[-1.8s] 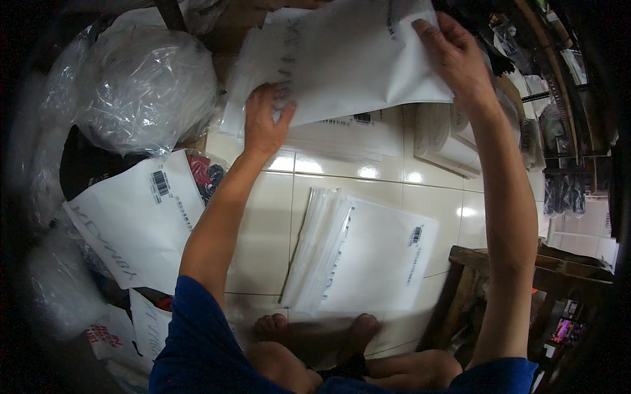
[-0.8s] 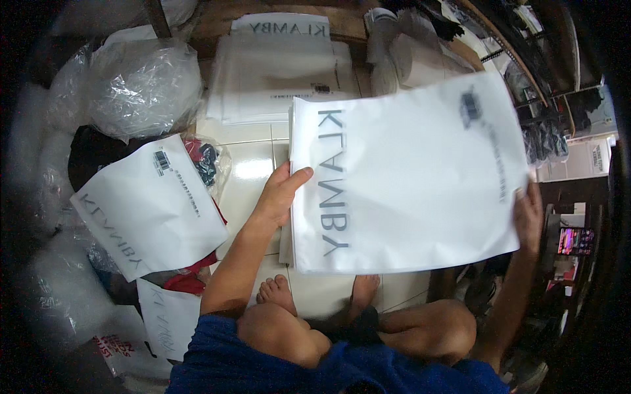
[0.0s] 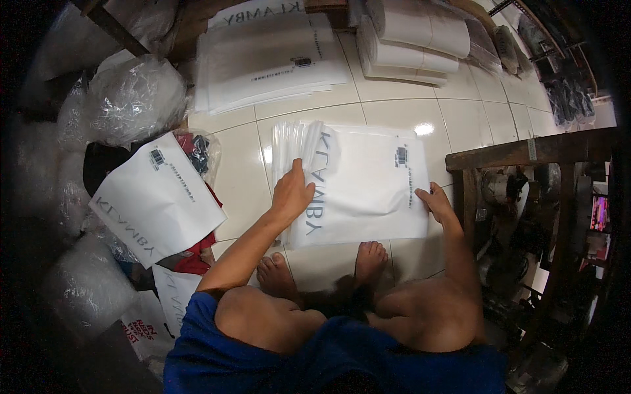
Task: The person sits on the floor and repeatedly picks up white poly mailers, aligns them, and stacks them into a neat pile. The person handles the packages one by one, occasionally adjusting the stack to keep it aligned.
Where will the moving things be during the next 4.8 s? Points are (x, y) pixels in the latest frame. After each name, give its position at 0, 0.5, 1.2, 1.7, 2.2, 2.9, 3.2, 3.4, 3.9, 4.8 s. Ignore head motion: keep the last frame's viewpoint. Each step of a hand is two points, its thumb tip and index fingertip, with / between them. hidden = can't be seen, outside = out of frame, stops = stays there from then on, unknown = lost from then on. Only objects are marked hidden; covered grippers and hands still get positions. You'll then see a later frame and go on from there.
few white KLAMBY poly mailers: (175, 295) (175, 295) (175, 295) (175, 295) (175, 295) (175, 295) (204, 298) (209, 299) (204, 300) (203, 298)
left hand: (312, 186)/(297, 164) (324, 183)/(313, 167) (320, 183)/(313, 170) (307, 180)/(297, 151) (308, 180)/(297, 148) (301, 196)/(280, 166) (253, 290)/(239, 281) (262, 299)/(246, 290) (260, 298)/(241, 292) (250, 304)/(246, 301)
right hand: (417, 191)/(421, 188) (413, 194)/(419, 183) (420, 191)/(420, 183) (417, 187)/(418, 183) (419, 187)/(419, 182) (422, 181)/(421, 181) (431, 177)/(437, 170) (429, 173)/(439, 168) (429, 178)/(438, 165) (427, 178)/(435, 166)

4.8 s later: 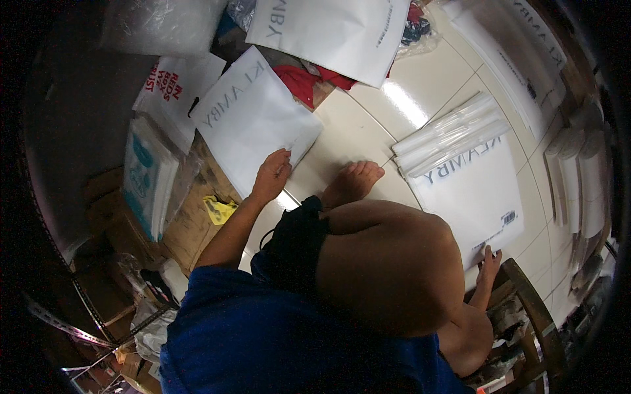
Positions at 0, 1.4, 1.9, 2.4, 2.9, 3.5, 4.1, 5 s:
thick stack of white KLAMBY poly mailers: (448, 136) (448, 136) (448, 136) (448, 136) (448, 136) (468, 179) (470, 181) (462, 166)
few white KLAMBY poly mailers: (254, 120) (536, 55) (588, 185) (569, 224) (498, 203) (494, 194) hidden hidden
left hand: (288, 167)/(288, 161) (474, 87)/(480, 70) (472, 34)/(467, 28) (472, 121)/(476, 125) (466, 139)/(465, 130) (448, 131)/(444, 86) (449, 130)/(439, 98) (446, 138)/(434, 91)
right hand: (486, 246)/(495, 247) (536, 177)/(514, 73) unknown

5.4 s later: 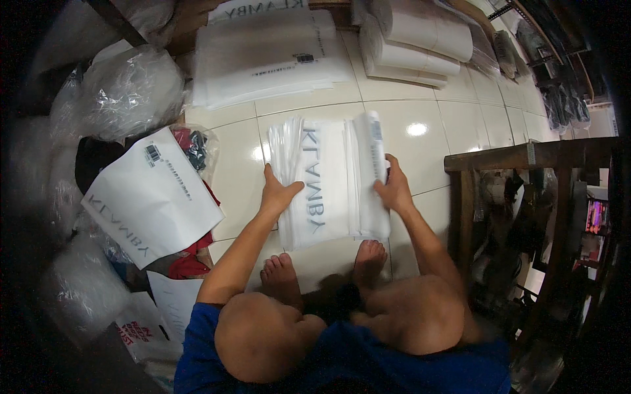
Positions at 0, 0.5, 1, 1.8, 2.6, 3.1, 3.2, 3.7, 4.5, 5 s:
thick stack of white KLAMBY poly mailers: (330, 181) (311, 175) (337, 147) (336, 142) (324, 139) (311, 144) (307, 130) (319, 132) (368, 148) (382, 179)
left hand: (301, 185)/(268, 166) (308, 186)/(272, 165) (320, 181)/(282, 148) (315, 183)/(274, 146) (311, 185)/(285, 145) (318, 185)/(304, 144) (311, 186)/(306, 149) (312, 181)/(301, 148) (329, 191)/(316, 167) (282, 226)/(265, 138)
right hand: (373, 184)/(383, 156) (335, 167)/(338, 158) (395, 171)/(396, 125) (274, 213)/(261, 105) (317, 175)/(336, 59) (278, 185)/(280, 68) (281, 167)/(290, 52) (337, 200)/(365, 48) (361, 178)/(366, 172) (486, 169)/(485, 149)

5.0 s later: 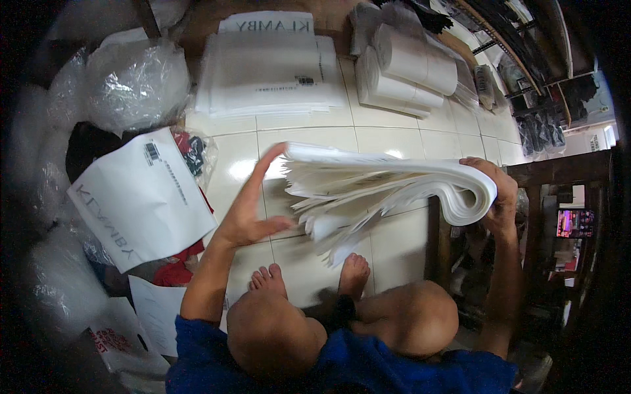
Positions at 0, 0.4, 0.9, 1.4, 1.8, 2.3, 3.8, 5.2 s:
thick stack of white KLAMBY poly mailers: (389, 189) (408, 198) (418, 150) (388, 184) (361, 180) (350, 178) (355, 180) (333, 167)
left hand: (295, 229)/(281, 148) (315, 198)/(325, 175) (282, 147)/(341, 138) (335, 197)/(315, 172) (332, 176)/(305, 148) (316, 173)/(294, 145) (333, 181)/(334, 166) (244, 85)/(234, 83)
right hand: (468, 185)/(468, 169) (487, 203)/(489, 185) (525, 160)/(522, 158) (440, 177)/(435, 175) (392, 178)/(394, 178) (349, 195)/(347, 186) (379, 220)/(384, 190) (317, 97)/(329, 87)

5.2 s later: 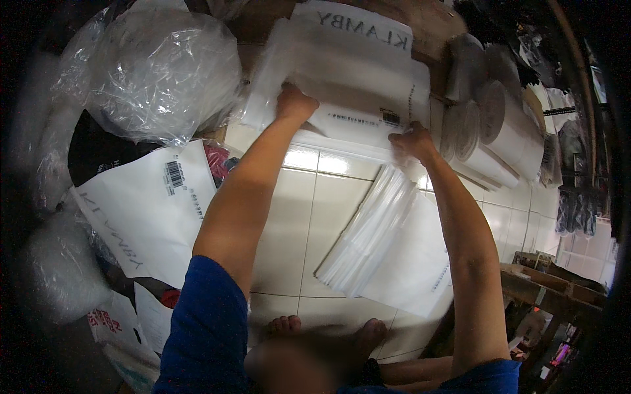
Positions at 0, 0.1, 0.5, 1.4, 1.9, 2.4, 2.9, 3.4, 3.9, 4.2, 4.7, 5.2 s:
bundle of white KLAMBY poly mailers: (345, 91) (348, 91) (380, 80) (438, 137) (380, 89) (358, 103) (361, 101) (360, 100) (361, 101) (361, 102) (362, 103) (354, 103)
left hand: (313, 98)/(300, 90) (324, 90)/(318, 88) (385, 79)/(382, 70) (306, 115)/(331, 119) (295, 80)/(286, 71) (294, 88)/(288, 78) (299, 89)/(297, 70) (297, 84)/(293, 55) (304, 91)/(304, 61) (299, 86)/(288, 62) (307, 84)/(305, 59) (299, 80)/(282, 66)
right hand: (393, 137)/(409, 127) (402, 128)/(410, 129) (465, 110)/(419, 111) (547, 122)/(532, 110) (485, 93)/(480, 86) (421, 113)/(427, 114) (422, 117)/(428, 114) (423, 120)/(427, 116) (422, 119)/(426, 116) (423, 121)/(426, 118) (426, 121)/(431, 117) (421, 118)/(424, 116)

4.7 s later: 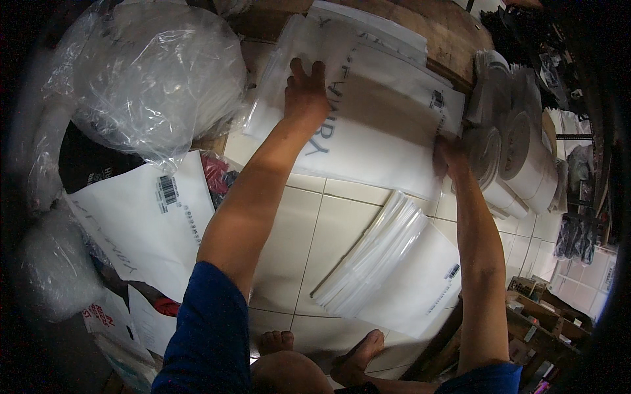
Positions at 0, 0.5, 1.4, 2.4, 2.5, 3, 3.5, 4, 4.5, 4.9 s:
bundle of white KLAMBY poly mailers: (375, 115) (366, 115) (379, 113) (234, 308) (224, 312) (261, 319) (296, 378) (285, 341) (279, 353) (403, 324)
left hand: (316, 91)/(316, 64) (308, 87)/(290, 69) (366, 68)/(359, 61) unknown
right hand: (439, 138)/(444, 133) (435, 135)/(438, 132) (435, 129)/(436, 125) (367, 242)/(351, 211) (362, 247)/(349, 215) (408, 298)/(402, 273) outside (359, 376)/(372, 361) (351, 383)/(358, 370) outside/(403, 375)

